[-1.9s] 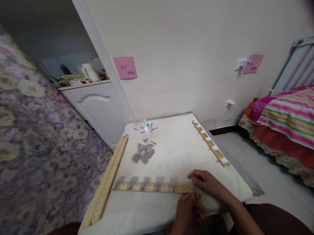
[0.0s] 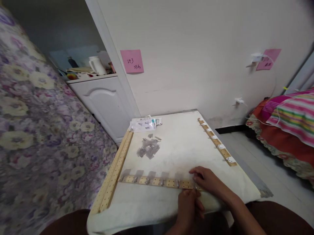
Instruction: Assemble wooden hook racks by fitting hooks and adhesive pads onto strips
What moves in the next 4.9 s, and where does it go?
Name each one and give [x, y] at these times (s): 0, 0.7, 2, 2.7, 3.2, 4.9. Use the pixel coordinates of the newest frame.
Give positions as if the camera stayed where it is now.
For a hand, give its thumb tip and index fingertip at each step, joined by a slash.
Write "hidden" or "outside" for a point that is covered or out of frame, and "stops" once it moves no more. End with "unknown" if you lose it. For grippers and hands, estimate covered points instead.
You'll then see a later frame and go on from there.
left hand: [198, 188]/[201, 195] [198, 188]/[201, 194] [197, 192]/[202, 196] [198, 188]/[201, 194] [197, 189]/[201, 194] [185, 197]/[185, 203]
right hand: [197, 177]/[190, 173] [197, 179]/[190, 174] [196, 176]/[190, 174] [196, 176]/[191, 174] [195, 182]/[192, 175] [195, 170]/[194, 172]

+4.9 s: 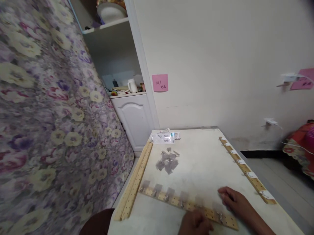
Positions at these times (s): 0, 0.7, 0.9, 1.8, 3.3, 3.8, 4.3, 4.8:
perforated wooden strip with clear hooks: [183, 204] [184, 202] [184, 202] [184, 202] [184, 202] [182, 197] stops
clear adhesive pad with hook: hidden hidden [164, 166] [167, 167] [235, 199] [237, 203] [238, 207] [240, 211]
left hand: [211, 224]/[212, 232] [165, 169]/[165, 171] [166, 170]/[167, 172] [173, 174]/[171, 178] [231, 200]/[235, 203] [234, 204]/[234, 212] [244, 217]/[241, 221] [246, 221]/[244, 224]
right hand: [221, 195]/[219, 197] [220, 193]/[219, 195] [220, 192]/[219, 195] [222, 194]/[220, 195] [243, 203]/[235, 194] [240, 199]/[235, 194] [242, 208]/[236, 198] [248, 218]/[241, 205]

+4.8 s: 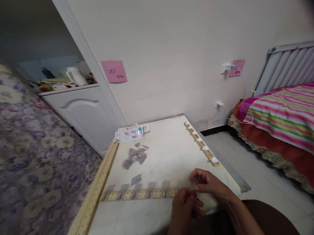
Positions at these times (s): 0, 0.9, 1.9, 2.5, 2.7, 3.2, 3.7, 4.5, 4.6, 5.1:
clear adhesive pad with hook: [192, 187] [192, 188] [193, 188] [194, 182] [194, 182] [182, 187] [182, 190] stops
left hand: [196, 193]/[196, 196] [194, 196]/[195, 200] [193, 196]/[195, 200] [189, 197]/[190, 201] [187, 197]/[188, 199] [184, 197]/[187, 201] [184, 198]/[187, 200] [183, 209]/[183, 202] [182, 213]/[179, 196] [181, 214]/[179, 193]
right hand: [196, 191]/[193, 181] [192, 182]/[193, 184] [192, 182]/[192, 182] [194, 175]/[194, 178] [195, 174]/[192, 174] [183, 183]/[179, 183] [184, 185]/[181, 183] [184, 185]/[182, 186] stops

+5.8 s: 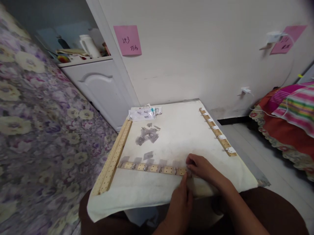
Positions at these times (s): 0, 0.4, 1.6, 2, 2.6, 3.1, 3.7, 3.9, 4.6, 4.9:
clear adhesive pad with hook: [188, 170] [189, 170] [189, 170] [189, 171] [190, 169] [204, 165] [205, 165] [206, 159] [204, 171] [206, 168]
left hand: [190, 192]/[187, 173] [191, 195]/[189, 175] [190, 194]/[190, 174] [190, 192]/[190, 174] [189, 192]/[188, 175] [190, 189]/[191, 176] [202, 201]/[205, 191] [204, 200]/[207, 192] [202, 180]/[201, 184] [206, 195]/[206, 197]
right hand: [192, 167]/[189, 166] [191, 167]/[189, 166] [191, 167]/[189, 166] [192, 170]/[188, 163] [191, 168]/[189, 160] [208, 166]/[209, 166] [213, 170]/[215, 171] [216, 164]/[218, 165] [211, 173]/[212, 174] [213, 177]/[212, 177]

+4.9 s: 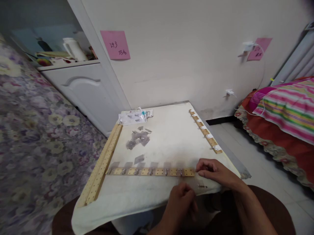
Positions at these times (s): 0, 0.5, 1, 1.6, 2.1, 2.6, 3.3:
clear adhesive pad with hook: [193, 168] [195, 176] [195, 169] [193, 170] stops
left hand: [194, 193]/[194, 196] [194, 182]/[196, 188] [195, 178]/[198, 181] [194, 175]/[197, 179] stops
right hand: [200, 175]/[199, 175] [198, 174]/[200, 174] [195, 167]/[193, 164] [194, 168]/[193, 163] [194, 170]/[192, 163] stops

